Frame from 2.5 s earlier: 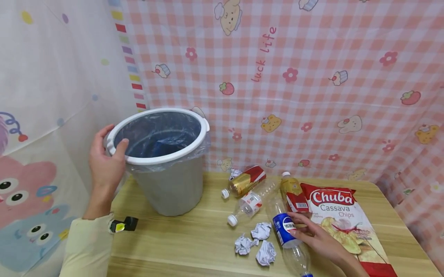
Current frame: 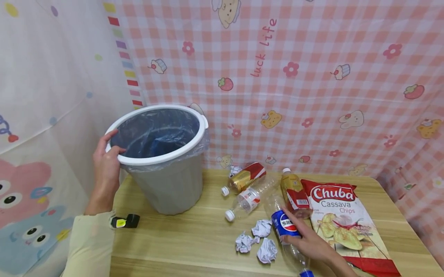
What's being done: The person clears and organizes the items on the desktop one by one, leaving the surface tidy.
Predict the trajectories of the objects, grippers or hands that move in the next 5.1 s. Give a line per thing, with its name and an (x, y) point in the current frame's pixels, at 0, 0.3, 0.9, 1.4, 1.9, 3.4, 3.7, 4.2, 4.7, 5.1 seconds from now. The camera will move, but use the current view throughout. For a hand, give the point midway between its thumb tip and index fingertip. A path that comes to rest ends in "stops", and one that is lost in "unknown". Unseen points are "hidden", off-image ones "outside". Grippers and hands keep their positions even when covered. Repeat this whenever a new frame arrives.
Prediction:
gray trash bin with white rim and liner: (161, 159) (161, 159) (161, 160) (164, 160) (167, 161) (172, 163) stops
clear Pepsi bottle with blue label: (287, 231) (287, 231) (289, 228) (287, 221) (287, 207) (272, 162) (270, 150) (260, 137) (249, 128) (241, 121)
left hand: (121, 138) (122, 139) (121, 140) (123, 139) (124, 139) (130, 139) stops
right hand: (278, 217) (278, 216) (281, 213) (280, 205) (281, 192) (276, 147) (275, 136) (267, 126) (259, 117) (247, 108)

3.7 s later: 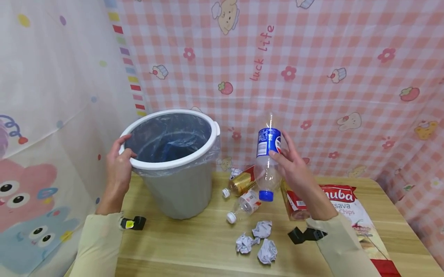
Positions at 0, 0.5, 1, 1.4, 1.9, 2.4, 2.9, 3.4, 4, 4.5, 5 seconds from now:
clear Pepsi bottle with blue label: (268, 152) (259, 139) (248, 130) (240, 123) (228, 113) (221, 111) (207, 115) (194, 121) (192, 126) stops
right hand: (273, 138) (266, 128) (257, 119) (246, 111) (236, 101) (228, 100) (211, 104) (195, 112) (183, 121) (182, 122) (180, 123)

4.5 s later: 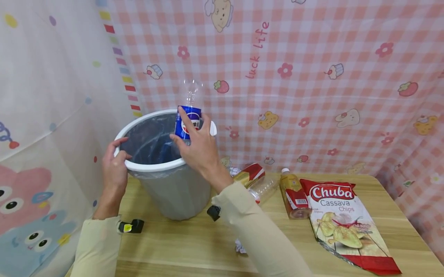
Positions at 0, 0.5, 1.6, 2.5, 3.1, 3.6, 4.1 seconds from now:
clear Pepsi bottle with blue label: (188, 125) (186, 127) (174, 150) stops
right hand: (177, 122) (175, 124) (179, 122) (185, 133) (224, 131) (257, 139) (282, 147)

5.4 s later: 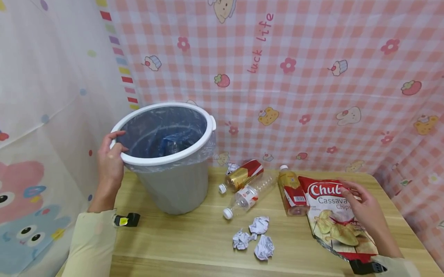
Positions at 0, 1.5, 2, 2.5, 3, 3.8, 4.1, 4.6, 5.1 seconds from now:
Chuba cassava chips bag: (342, 220) (342, 220) (343, 222) (344, 221) (342, 220) (339, 216) (337, 211) (337, 203) (338, 202)
right hand: (334, 183) (342, 205) (338, 205) (339, 205) (339, 203) (337, 199) (339, 192) (341, 181) (344, 179)

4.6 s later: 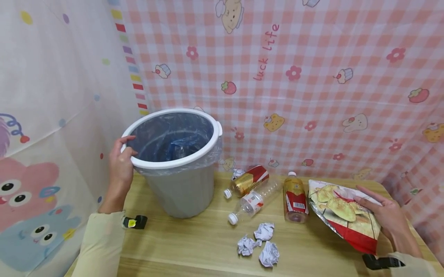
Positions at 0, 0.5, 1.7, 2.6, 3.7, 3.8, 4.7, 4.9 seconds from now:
Chuba cassava chips bag: (343, 209) (343, 208) (340, 204) (334, 197) (320, 188) (318, 187) (301, 177) (298, 173)
right hand: (347, 188) (351, 186) (351, 179) (344, 170) (329, 162) (328, 160) (314, 146) (312, 143)

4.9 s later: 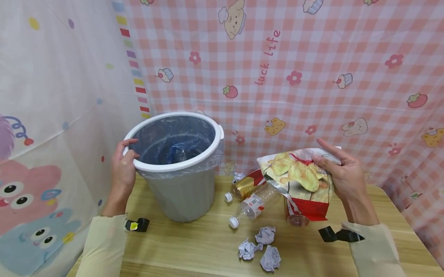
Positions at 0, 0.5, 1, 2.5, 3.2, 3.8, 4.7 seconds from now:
Chuba cassava chips bag: (300, 176) (292, 168) (284, 155) (220, 130) (192, 134) (177, 139) (172, 143)
right hand: (313, 146) (306, 136) (300, 124) (237, 97) (207, 101) (193, 107) (185, 115)

